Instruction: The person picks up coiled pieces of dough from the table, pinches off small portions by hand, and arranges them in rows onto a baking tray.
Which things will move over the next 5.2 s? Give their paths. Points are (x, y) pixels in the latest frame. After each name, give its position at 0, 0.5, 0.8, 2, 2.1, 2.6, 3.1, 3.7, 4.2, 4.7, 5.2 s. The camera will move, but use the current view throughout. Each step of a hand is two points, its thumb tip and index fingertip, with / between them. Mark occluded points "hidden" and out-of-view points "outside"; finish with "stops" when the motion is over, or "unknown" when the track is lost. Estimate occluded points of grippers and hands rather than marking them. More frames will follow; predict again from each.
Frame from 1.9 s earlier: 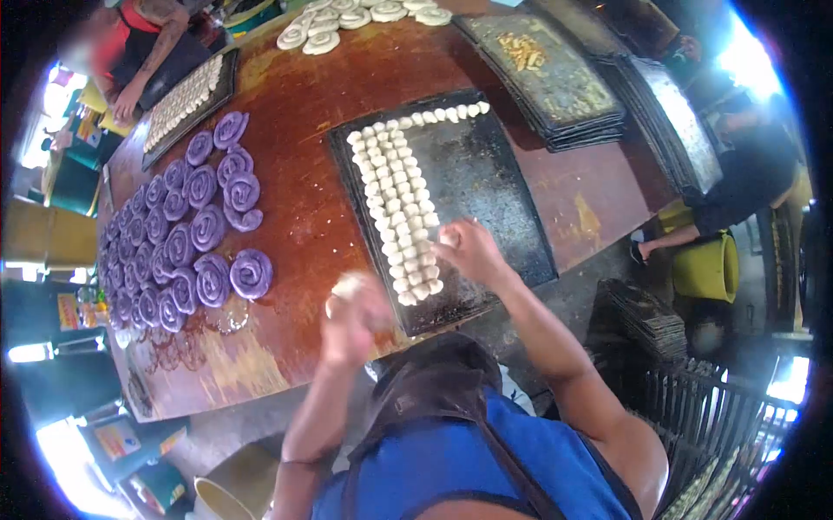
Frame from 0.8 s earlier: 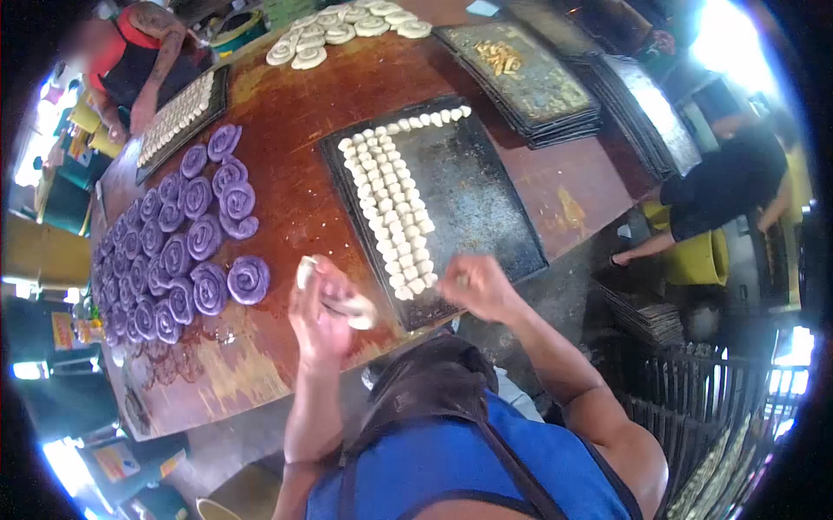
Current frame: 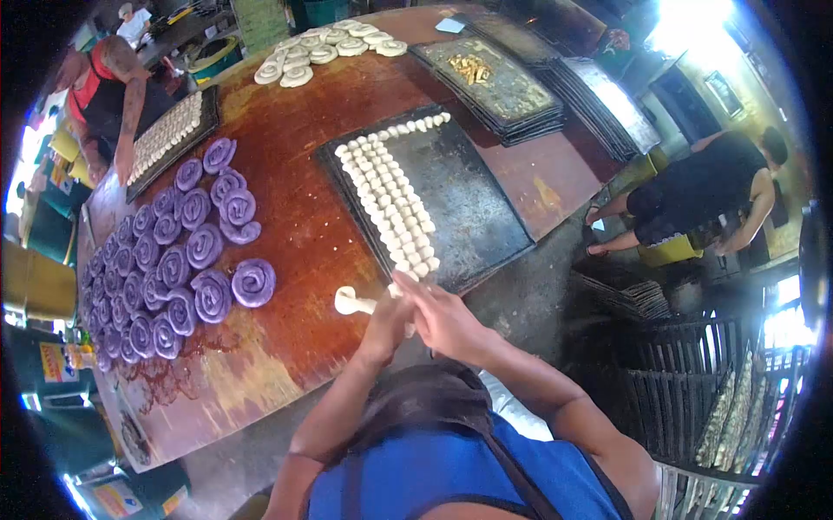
white dough strip: (358, 304) (367, 268) (370, 286) (386, 291) (364, 286) (363, 307) (378, 283) (352, 299) (374, 230) (361, 255) (390, 218)
left hand: (409, 295)/(421, 288) (385, 251)/(405, 257) (391, 272)/(385, 254) (384, 270)/(388, 263) (383, 279)/(377, 264) (433, 317)/(438, 304) (422, 296)/(430, 300) (398, 282)/(409, 278) (399, 222)/(408, 230) (411, 239)/(389, 204) (413, 228)/(417, 224)
right hand: (415, 305)/(409, 289) (442, 238)/(449, 238) (431, 251)/(434, 229) (431, 249)/(435, 231) (438, 260)/(445, 240) (422, 298)/(425, 290) (445, 249)/(445, 243) (402, 295)/(394, 275) (389, 144)/(393, 142) (410, 227)/(398, 214) (393, 209)/(404, 208)

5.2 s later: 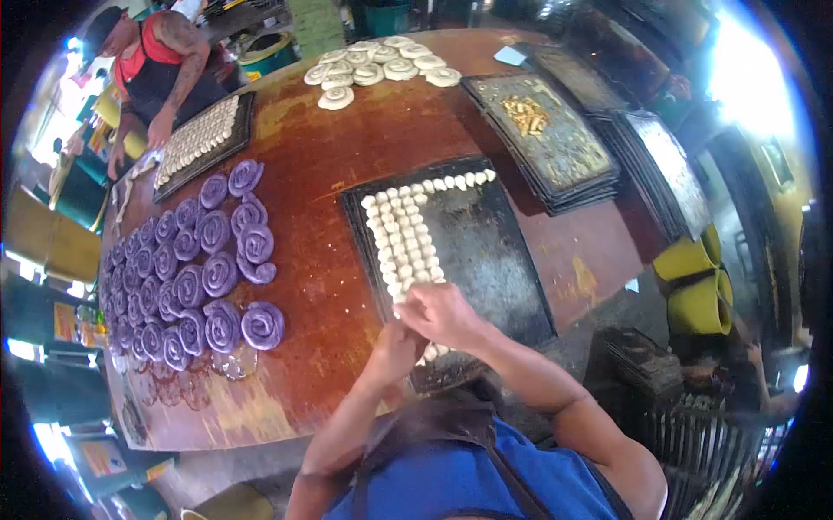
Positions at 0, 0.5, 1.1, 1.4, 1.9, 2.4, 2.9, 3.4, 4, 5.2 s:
white dough strip: (400, 313) (384, 311) (437, 344) (395, 311) (431, 349) (428, 317) (379, 297) (444, 318) (384, 304) (397, 294)
left hand: (422, 330)/(429, 324) (380, 291)/(369, 275) (444, 327)/(451, 323) (385, 293)/(389, 293) (426, 336)/(428, 294) (436, 321)/(445, 317) (376, 285)/(375, 276) (452, 330)/(461, 321) (373, 283)/(384, 280) (403, 298)/(393, 279)
right hand: (405, 306)/(417, 304) (423, 219)/(420, 199) (431, 306)/(438, 300) (434, 237)/(443, 239) (430, 363)/(420, 343) (428, 294)/(439, 293) (434, 237)/(436, 223) (449, 307)/(456, 296) (429, 238)/(432, 223) (439, 261)/(443, 242)

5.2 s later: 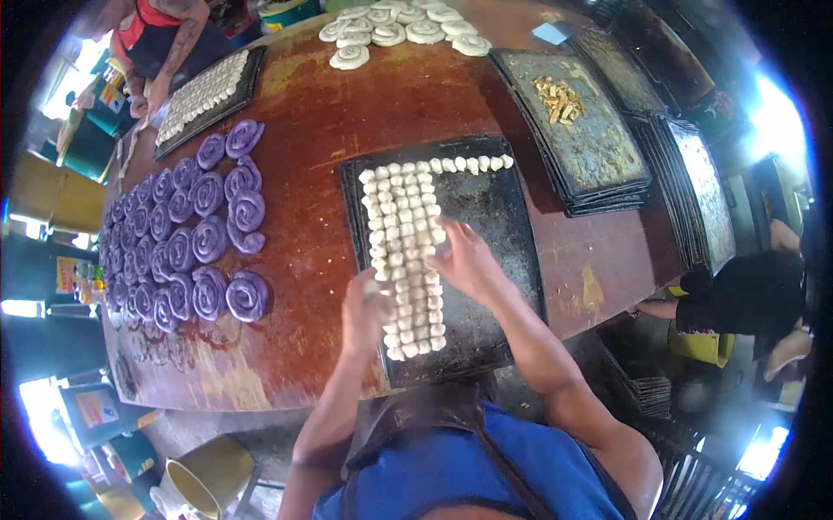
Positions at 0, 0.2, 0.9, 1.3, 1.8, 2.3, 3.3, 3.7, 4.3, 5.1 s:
white dough strip: (380, 290) (379, 288) (373, 281) (364, 296) (354, 312) (345, 327) (349, 244) (350, 250) (317, 249) hidden
white dough coil: (471, 45) (471, 45) (471, 45) (471, 45) (471, 45) (471, 45) (471, 45) (466, 42) (364, 69) (326, 382)
left hand: (384, 296)/(378, 272) (409, 352)/(421, 316) (377, 281)/(388, 295) (399, 332)/(403, 288) (420, 361)/(443, 345) (349, 324)/(363, 326) (352, 245)/(350, 240) (352, 250)/(348, 242) (315, 246)/(325, 241) (297, 344)/(302, 335)
right hand: (431, 259)/(439, 236) (416, 387)/(408, 350) (447, 258)/(454, 259) (422, 312)/(432, 283) (410, 337)/(424, 333) (437, 261)/(442, 252) (473, 48)/(473, 58) (464, 32)/(479, 35) (360, 56)/(347, 31) (327, 358)/(324, 333)

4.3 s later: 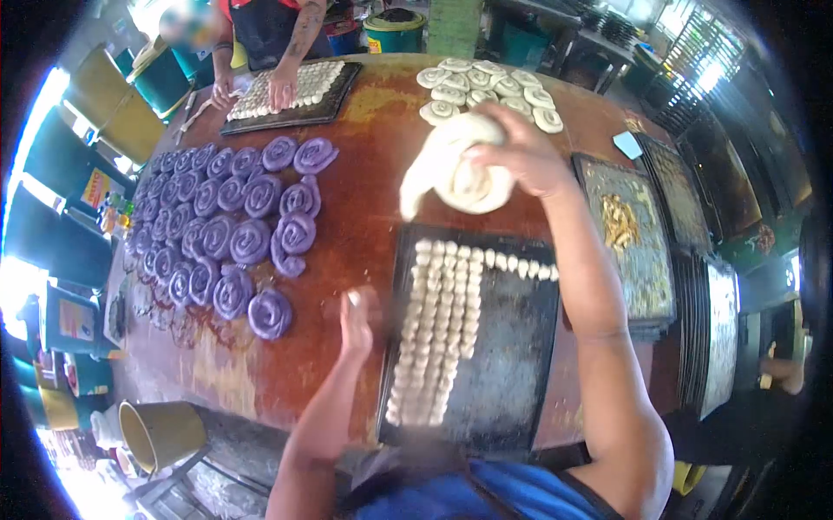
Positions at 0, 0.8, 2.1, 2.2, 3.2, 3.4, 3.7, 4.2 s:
white dough coil: (466, 164) (326, 429) (316, 431) (357, 441) (316, 434) (355, 444) (348, 421) (309, 438)
left hand: (353, 296)/(364, 294) (316, 393)/(323, 387) (393, 462)/(404, 451) (365, 405)/(377, 404) (392, 466)/(410, 461) (374, 412)/(379, 415) (368, 389)/(381, 386) (375, 461)/(396, 462)
right hand: (471, 156)/(464, 118) (337, 412)/(343, 391) (398, 447)/(407, 448) (424, 453)/(429, 452) (388, 456)/(403, 452) (435, 433)/(441, 429) (458, 378)/(472, 364) (361, 476)/(376, 469)

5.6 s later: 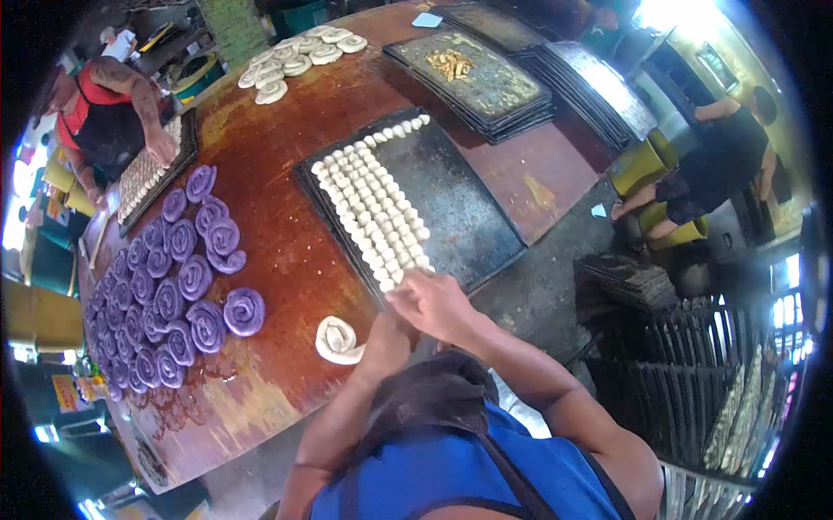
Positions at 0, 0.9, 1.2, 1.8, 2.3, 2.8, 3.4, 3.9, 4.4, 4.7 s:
white dough coil: (338, 341) (336, 345) (341, 342) (342, 331) (340, 345) (349, 327) (328, 341) (356, 247) (329, 289) (331, 274)
left hand: (416, 315)/(426, 303) (401, 334)/(413, 323) (424, 327)/(432, 315) (393, 311)/(378, 274) (418, 337)/(433, 328) (354, 301)/(361, 295) (383, 308)/(392, 291) (353, 230)/(358, 227) (374, 237)/(386, 240) (371, 227)/(383, 228)
right hand: (393, 297)/(399, 284) (400, 329)/(397, 315) (405, 315)/(413, 307) (429, 288)/(436, 272) (403, 314)/(415, 314) (433, 266)/(434, 255) (362, 289)/(361, 264) (367, 143)/(372, 140) (375, 248)/(371, 233) (374, 210)/(385, 211)

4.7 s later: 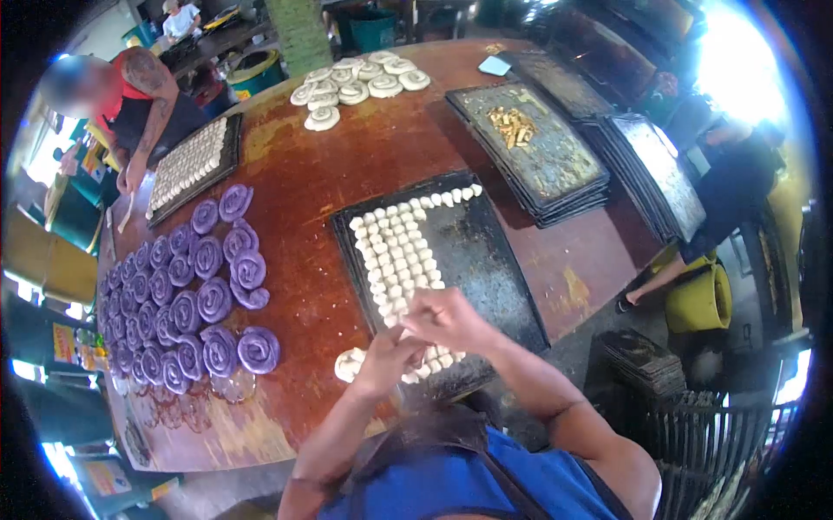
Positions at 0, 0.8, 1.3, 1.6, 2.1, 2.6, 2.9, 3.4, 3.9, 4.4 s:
white dough coil: (351, 365) (351, 365) (371, 353) (387, 335) (362, 375) (402, 320) (387, 351) (370, 380) (398, 351) (371, 383)
left hand: (400, 326)/(412, 328) (405, 346)/(408, 334) (328, 296)/(343, 292) (363, 302)/(372, 299) (413, 341)/(422, 341) (404, 306)/(413, 316) (379, 306)/(372, 287) (431, 357)/(437, 360) (386, 321)/(395, 321) (414, 349)/(429, 351)
right hand: (406, 315)/(417, 315) (404, 339)/(401, 320) (425, 287)/(437, 288) (426, 232)/(426, 220) (414, 352)/(409, 325) (434, 241)/(438, 243) (428, 273)/(432, 252) (424, 334)/(428, 331) (433, 249)/(436, 238) (411, 366)/(412, 339)

